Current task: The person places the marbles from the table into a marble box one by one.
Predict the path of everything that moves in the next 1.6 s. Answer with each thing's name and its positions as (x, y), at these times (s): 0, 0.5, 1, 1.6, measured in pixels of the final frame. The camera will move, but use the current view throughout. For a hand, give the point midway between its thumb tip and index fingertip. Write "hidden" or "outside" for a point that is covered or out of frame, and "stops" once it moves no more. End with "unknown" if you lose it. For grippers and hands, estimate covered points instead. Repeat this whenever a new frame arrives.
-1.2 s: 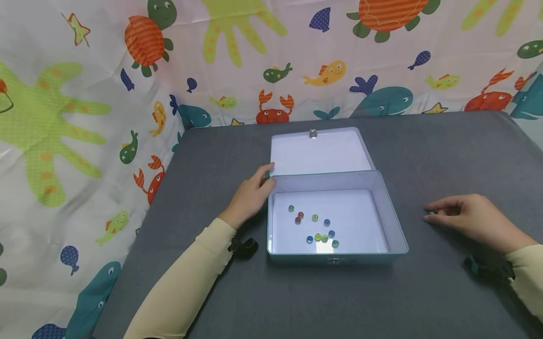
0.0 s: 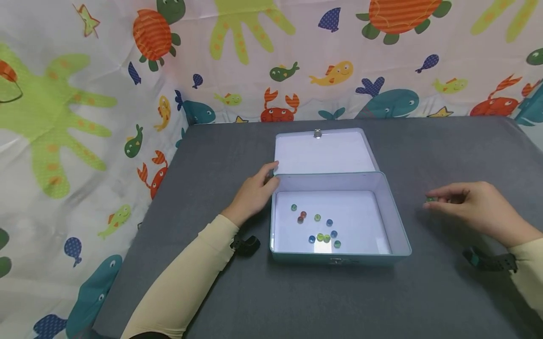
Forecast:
green glass marble: (431, 200) (404, 180) (371, 169) (320, 171)
right hand: (425, 201) (400, 182) (370, 173) (321, 176)

